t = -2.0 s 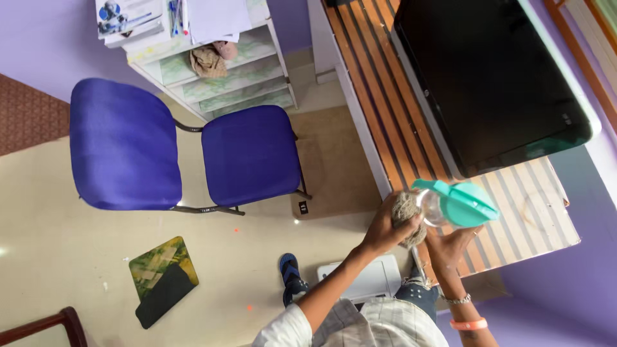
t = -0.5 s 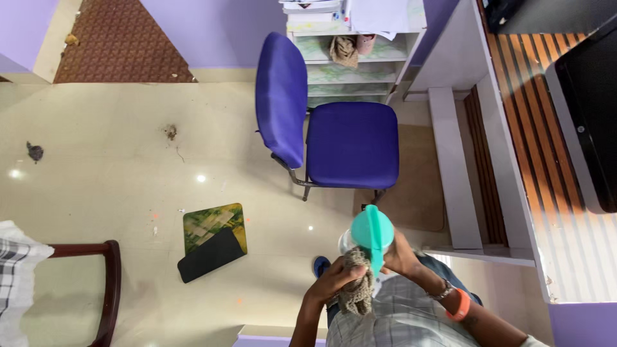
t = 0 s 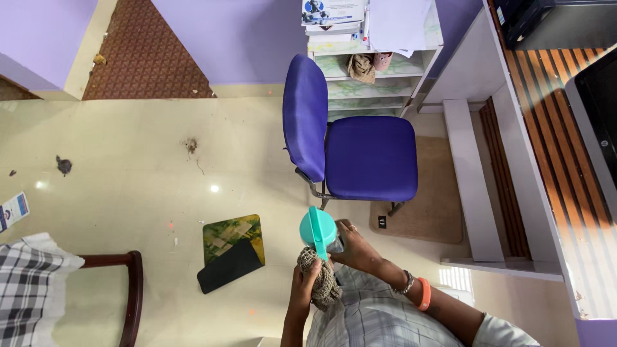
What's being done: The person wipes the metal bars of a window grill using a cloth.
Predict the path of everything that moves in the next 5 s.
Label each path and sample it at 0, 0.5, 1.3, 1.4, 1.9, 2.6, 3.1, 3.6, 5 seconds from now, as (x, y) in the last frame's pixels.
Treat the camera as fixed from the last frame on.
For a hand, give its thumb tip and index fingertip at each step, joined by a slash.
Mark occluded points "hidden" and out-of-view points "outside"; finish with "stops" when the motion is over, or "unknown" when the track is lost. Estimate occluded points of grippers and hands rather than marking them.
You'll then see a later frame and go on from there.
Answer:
clear bottle with teal lid: (320, 231) (264, 179) (222, 113) (215, 103) (166, 61) (152, 18) (132, 23) (77, 28) outside
beige knitted cloth: (321, 280) (267, 222) (203, 143) (196, 132) (147, 87) (136, 40) (112, 28) (49, 33) outside
left hand: (317, 261)/(325, 257) (263, 211)/(264, 213) (203, 134)/(209, 139) (193, 121)/(202, 126) (144, 82)/(156, 78) (139, 35)/(149, 40) (111, 20)/(120, 28) (47, 23)/(60, 31) outside
right hand: (326, 257)/(334, 223) (267, 187)/(269, 206) (209, 124)/(212, 136) (199, 114)/(199, 124) (153, 78)/(153, 84) (141, 35)/(144, 38) (132, 25)/(139, 40) (72, 27)/(87, 46) outside/(33, 5)

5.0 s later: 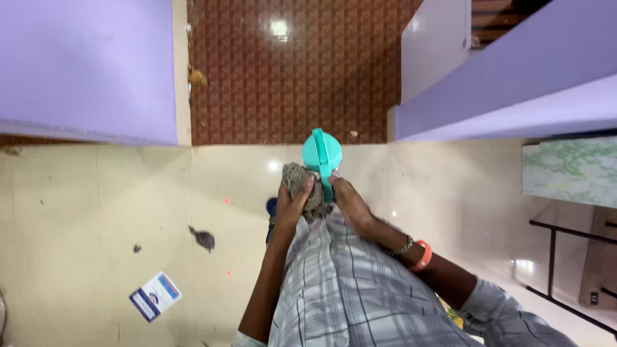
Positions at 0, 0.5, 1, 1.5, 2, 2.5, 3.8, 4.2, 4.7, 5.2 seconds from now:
clear bottle with teal lid: (322, 157) (298, 110) (254, 33) outside outside outside outside outside outside outside
beige knitted cloth: (305, 189) (273, 133) (218, 44) outside outside outside outside outside outside outside
left hand: (308, 180)/(306, 172) (276, 125)/(279, 120) (221, 34)/(231, 37) outside outside outside outside outside outside outside
right hand: (334, 179)/(323, 180) (302, 132)/(291, 134) (254, 60)/(246, 64) outside outside outside outside outside outside outside

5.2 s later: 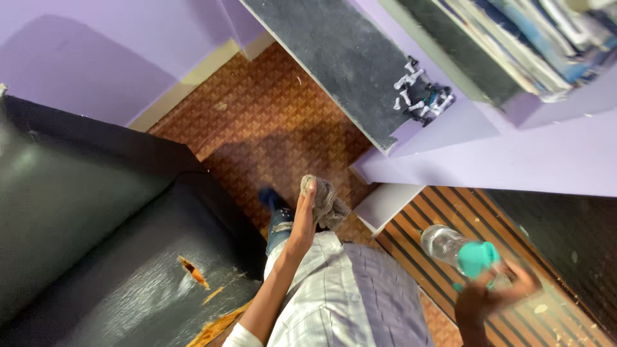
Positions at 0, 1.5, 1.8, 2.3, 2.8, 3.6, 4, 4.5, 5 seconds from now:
beige knitted cloth: (325, 202) outside outside outside outside outside outside outside outside
left hand: (308, 186)/(312, 179) outside outside outside outside outside outside outside outside
right hand: (495, 265)/(512, 264) outside outside outside outside outside outside outside outside

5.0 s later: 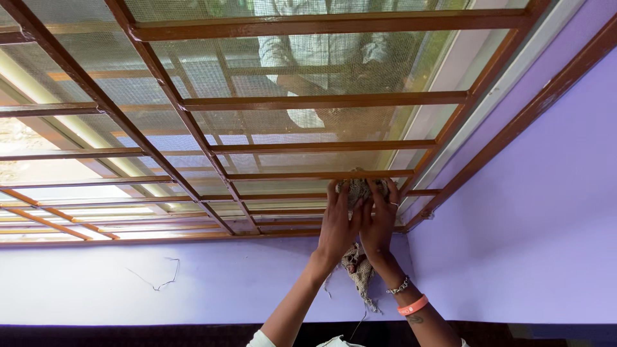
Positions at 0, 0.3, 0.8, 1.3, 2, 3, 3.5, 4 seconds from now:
beige knitted cloth: (361, 189) (340, 193) (319, 195) (358, 194) (366, 193) (340, 196) (312, 197) (269, 199)
left hand: (357, 204)/(346, 181) (331, 204)/(327, 189) (309, 212)/(302, 190) (346, 212)/(343, 188) (343, 218)/(346, 193) (334, 223)/(329, 199) (312, 224)/(312, 188) (276, 219)/(268, 190)
right hand: (366, 201)/(367, 178) (343, 197)/(345, 177) (313, 205)/(322, 178) (354, 202)/(365, 182) (359, 203)/(370, 180) (342, 211)/(350, 185) (324, 197)/(316, 185) (280, 210)/(277, 189)

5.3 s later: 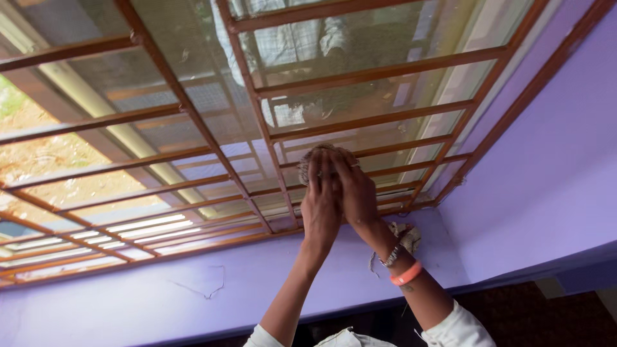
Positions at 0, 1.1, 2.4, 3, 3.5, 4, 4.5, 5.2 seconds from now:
beige knitted cloth: (323, 165) (288, 171) (405, 125) (306, 145) (518, 114) (464, 140) (453, 162) (453, 174)
left hand: (334, 190)/(328, 155) (294, 190)/(284, 162) (383, 162)/(404, 114) (316, 167)/(302, 135) (469, 159)/(503, 115) (451, 163)/(459, 133) (449, 186)/(454, 155) (448, 188)/(439, 157)
right hand: (337, 174)/(333, 148) (292, 176)/(292, 152) (402, 131)/(412, 101) (314, 162)/(310, 124) (510, 131)/(522, 95) (468, 151)/(485, 122) (456, 172)/(475, 152) (454, 185)/(467, 160)

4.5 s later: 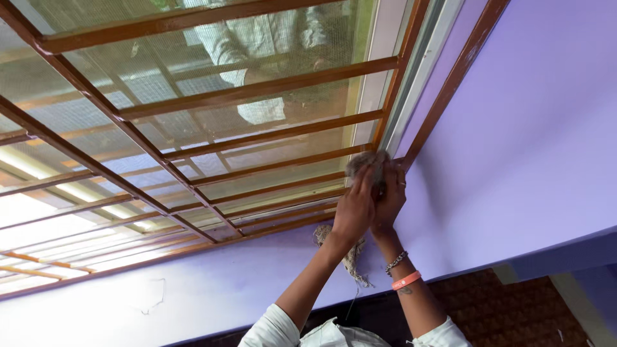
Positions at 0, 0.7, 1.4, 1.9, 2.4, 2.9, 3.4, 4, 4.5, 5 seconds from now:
beige knitted cloth: (369, 169) (372, 180) (365, 186) (355, 210) (356, 205) (267, 224) (271, 227) (206, 214) (211, 220) (227, 240)
left hand: (368, 194)/(369, 162) (368, 195)/(357, 164) (356, 193)/(352, 175) (354, 217)/(344, 202) (350, 213)/(343, 196) (274, 233)/(256, 217) (271, 240)/(253, 222) (204, 227)/(191, 214) (207, 234)/(203, 221) (223, 247)/(226, 235)
right hand: (372, 180)/(388, 159) (375, 191)/(384, 166) (368, 196)/(378, 177) (361, 215)/(365, 199) (354, 213)/(360, 204) (279, 229)/(273, 210) (278, 238)/(276, 216) (201, 228)/(211, 199) (205, 233)/(213, 208) (227, 252)/(229, 231)

